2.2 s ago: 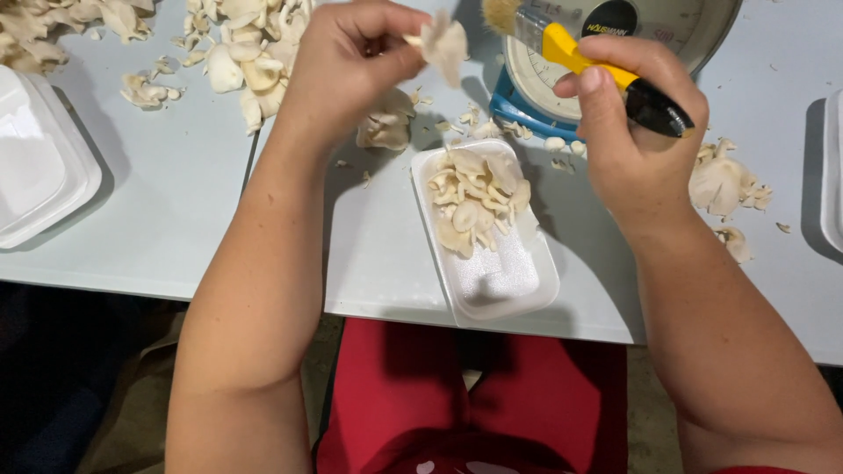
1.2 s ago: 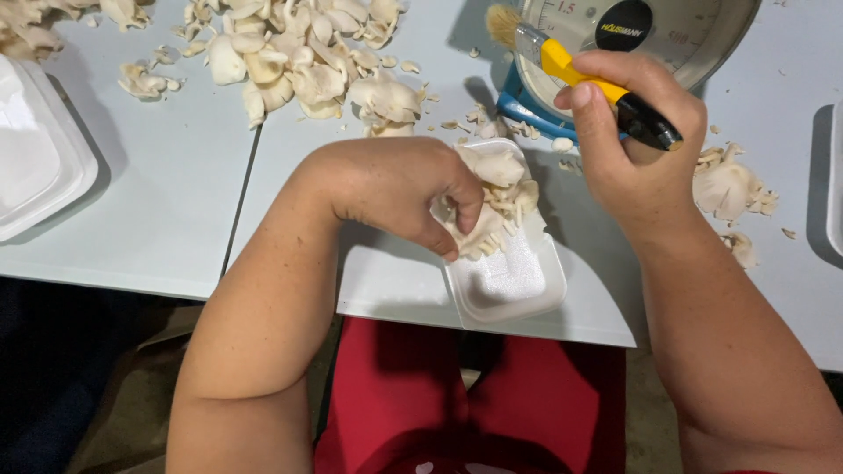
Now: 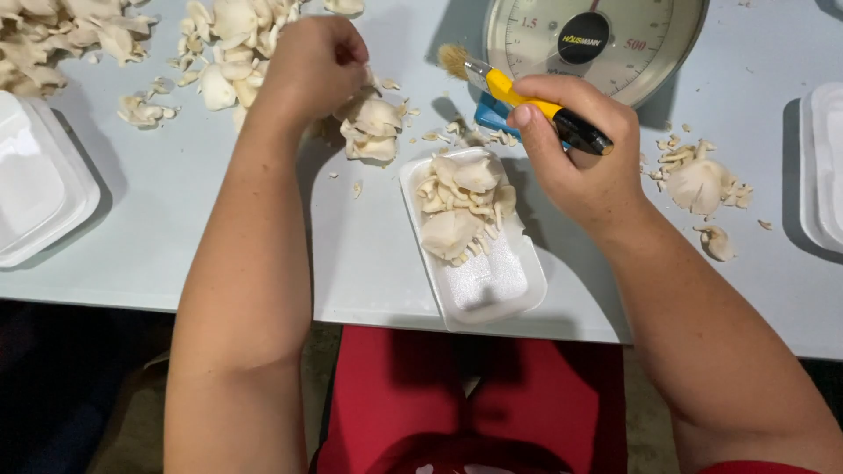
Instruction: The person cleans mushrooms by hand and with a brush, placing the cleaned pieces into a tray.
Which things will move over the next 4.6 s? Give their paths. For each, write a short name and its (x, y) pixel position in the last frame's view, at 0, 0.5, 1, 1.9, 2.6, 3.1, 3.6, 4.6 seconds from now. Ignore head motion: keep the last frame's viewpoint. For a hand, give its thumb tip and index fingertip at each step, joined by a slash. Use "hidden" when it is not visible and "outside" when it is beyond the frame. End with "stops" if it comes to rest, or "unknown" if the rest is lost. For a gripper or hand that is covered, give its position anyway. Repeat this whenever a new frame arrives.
yellow and black brush: (524, 100) (521, 103) (523, 101) (531, 91) (560, 71) (530, 100) (569, 79) (545, 91)
round cream mushroom: hidden hidden (351, 59) (413, 39) (420, 50) (428, 57) (444, 151) (452, 192)
left hand: (344, 73)/(367, 65) (340, 81)/(358, 77) (339, 59)/(360, 48) (400, 38)/(402, 23) (412, 66)/(426, 48) (417, 76)/(431, 58) (424, 153)/(459, 151) (357, 58)/(361, 63)
right hand: (521, 109)/(515, 90) (517, 113)/(512, 93) (527, 110)/(517, 90) (546, 86)/(526, 79) (587, 82)/(566, 61) (549, 95)/(534, 81) (571, 82)/(564, 65) (545, 95)/(539, 79)

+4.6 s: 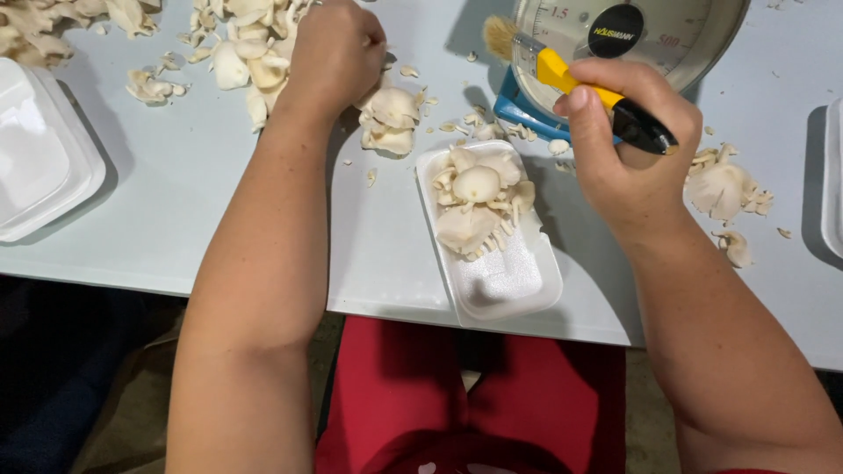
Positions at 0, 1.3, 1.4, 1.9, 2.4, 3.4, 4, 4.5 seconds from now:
yellow and black brush: (580, 84) (574, 96) (574, 91) (568, 93) (582, 81) (596, 78) (588, 76) (583, 78)
slender beige oyster mushroom: hidden (438, 17) (442, 18) (459, 26) (454, 35) hidden (514, 187) (514, 187)
left hand: (377, 43)/(380, 48) (430, 8)/(417, 24) (428, 12)/(422, 7) (446, 59)/(474, 31) (436, 51)/(458, 41) (502, 233)/(528, 247) (351, 34)/(371, 26) (352, 26)/(371, 22)
right hand: (580, 87)/(574, 71) (580, 95)/(566, 83) (586, 93)/(569, 79) (585, 99)/(570, 74) (591, 90)/(580, 67) (599, 82)/(593, 60) (588, 82)/(583, 62) (583, 85)/(578, 63)

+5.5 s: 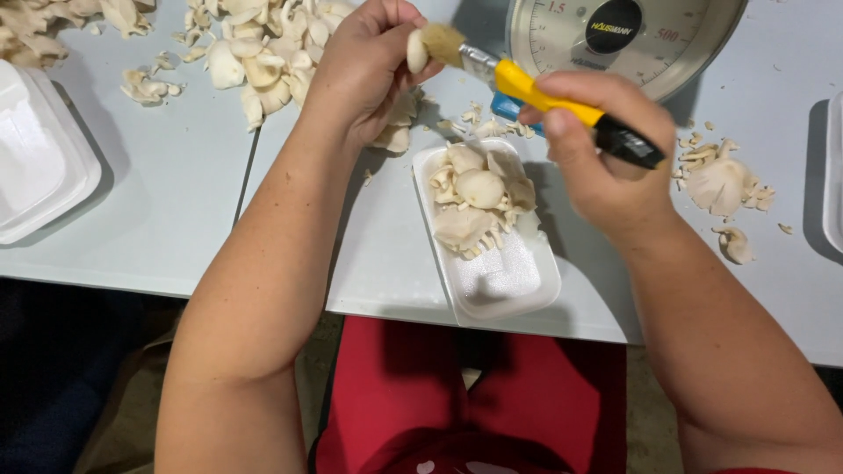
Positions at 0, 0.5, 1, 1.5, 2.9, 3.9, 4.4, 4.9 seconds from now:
yellow and black brush: (544, 97) (553, 88) (540, 95) (572, 80) (590, 77) (589, 74) (562, 77) (574, 77)
small round yellowish mushroom: (418, 50) (426, 44) (435, 49) (441, 37) hidden (506, 261) stops
left hand: (419, 29)/(420, 29) (424, 50)/(441, 25) (428, 65)/(456, 23) (437, 47)/(463, 37) (500, 224)/(498, 242) (335, 29)/(339, 35) (416, 37)/(428, 27) (424, 23)/(416, 36)
right hand: (552, 114)/(541, 82) (565, 111)/(557, 77) (554, 106)/(543, 85) (585, 88)/(572, 67) (596, 80)/(588, 60) (593, 77)/(583, 58) (583, 76)/(563, 63) (602, 90)/(578, 66)

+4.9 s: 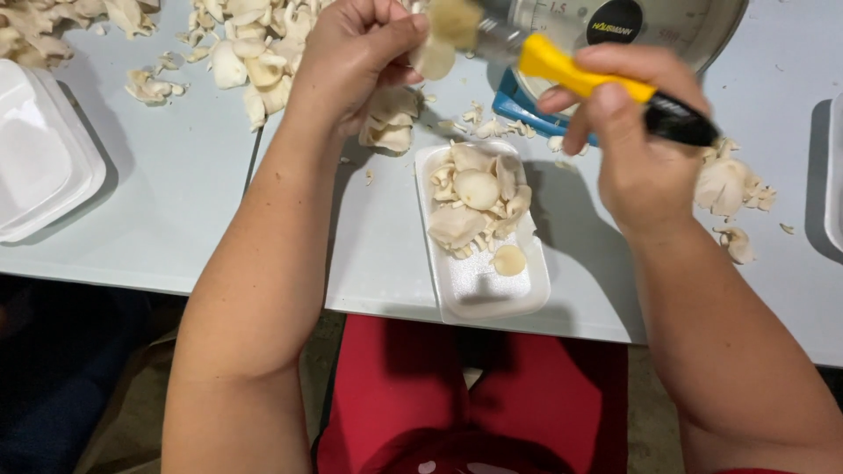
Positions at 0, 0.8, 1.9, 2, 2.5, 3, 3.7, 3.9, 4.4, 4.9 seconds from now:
yellow and black brush: (576, 76) (571, 75) (578, 75) (592, 77) (590, 56) (615, 58) (601, 66) (590, 77) (580, 73) (559, 86)
oval cream mushroom with thin stem: (433, 53) (459, 88) (453, 35) (442, 30) hidden hidden (516, 236) stops
left hand: (427, 22)/(418, 36) (462, 73)/(476, 59) (446, 58)/(431, 47) (441, 47)/(426, 42) (428, 31)/(419, 66) (493, 174)/(515, 190) (429, 81)/(435, 85) (365, 44)/(352, 52) (324, 46)/(344, 46) (438, 51)/(426, 30)
right hand: (604, 89)/(580, 66) (606, 78)/(582, 60) (605, 66)/(584, 62) (604, 60)/(586, 60) (622, 60)/(605, 48) (622, 59)/(616, 42) (607, 70)/(601, 50) (594, 80)/(586, 58) (586, 81)/(576, 63) (579, 91)/(560, 76)

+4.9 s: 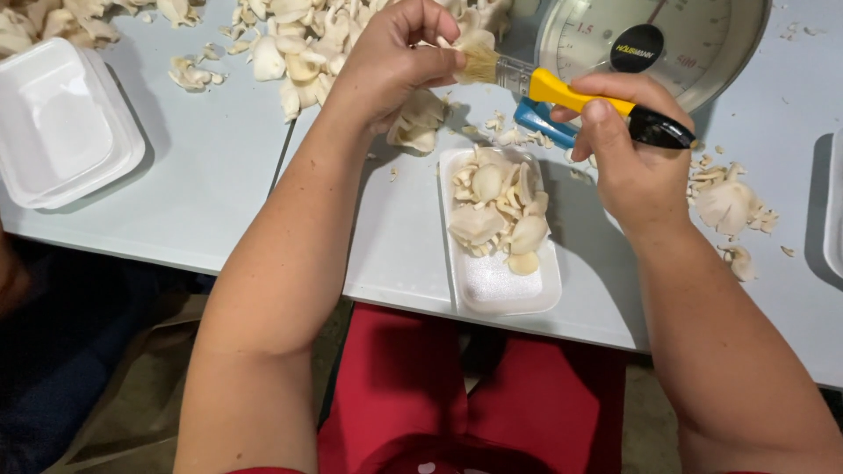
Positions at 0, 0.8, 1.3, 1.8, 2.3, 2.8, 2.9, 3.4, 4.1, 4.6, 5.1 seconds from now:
yellow and black brush: (576, 97) (572, 107) (599, 89) (616, 77) (615, 87) (612, 88) (614, 89) (607, 92) (591, 91) (609, 81) (619, 72)
smooth cream oyster mushroom: (472, 47) (473, 59) (482, 43) (476, 45) hidden hidden hidden (502, 182) stops
left hand: (462, 59)/(452, 39) (457, 53)/(458, 44) (462, 62)/(467, 60) (456, 66)/(469, 59) (496, 174)/(522, 189) (505, 244)/(517, 241) (507, 229)/(517, 230) (430, 64)/(433, 76) (461, 73)/(481, 64) (459, 70)/(475, 60) (447, 71)/(478, 58)
right hand: (595, 103)/(577, 88) (596, 104)/(580, 97) (624, 81)/(603, 74) (627, 83)/(614, 69) (618, 93)/(610, 75) (614, 93)/(608, 78) (615, 94)/(609, 77) (615, 90)/(606, 76) (615, 96)/(595, 82) (628, 77)/(613, 64) (640, 80)/(623, 61)

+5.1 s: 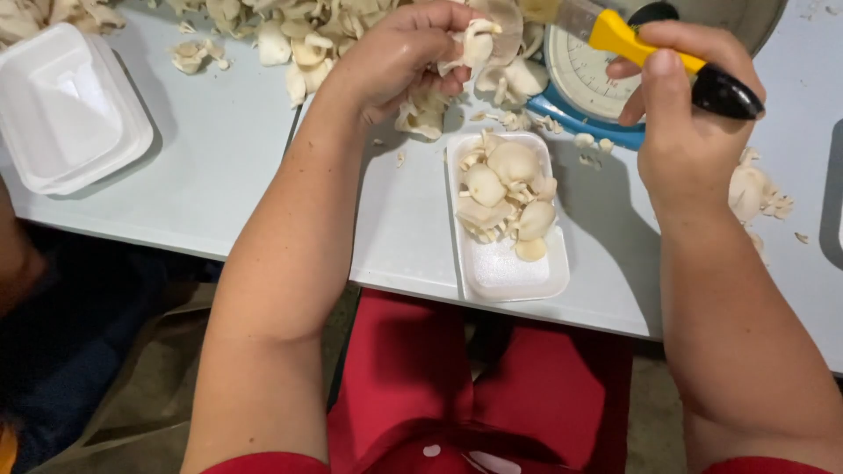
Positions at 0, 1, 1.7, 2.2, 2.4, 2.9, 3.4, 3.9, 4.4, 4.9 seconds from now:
yellow and black brush: (639, 50) (606, 87) (621, 138) (615, 133) (621, 133) (618, 113) (600, 131) (609, 118) (612, 108) (598, 124)
white mushroom with split cap: (476, 43) (495, 38) (527, 59) (553, 77) (551, 72) (538, 62) (556, 106) (556, 104) (528, 64) (535, 157)
left hand: (457, 53)/(489, 38) (489, 44)/(514, 3) (527, 66)/(555, 59) (555, 103)/(586, 43) (561, 102)/(578, 53) (540, 89)/(572, 31) (555, 117)/(591, 85) (554, 115)/(586, 90) (527, 85)/(561, 23) (525, 185)/(561, 156)
right hand: (661, 57)/(642, 38) (616, 97)/(602, 71) (593, 116)/(586, 92) (571, 101)/(569, 104) (574, 99)/(572, 97) (597, 119)/(607, 111) (578, 121)/(580, 126) (598, 125)/(588, 122) (600, 120)/(613, 138) (582, 138)/(611, 154)

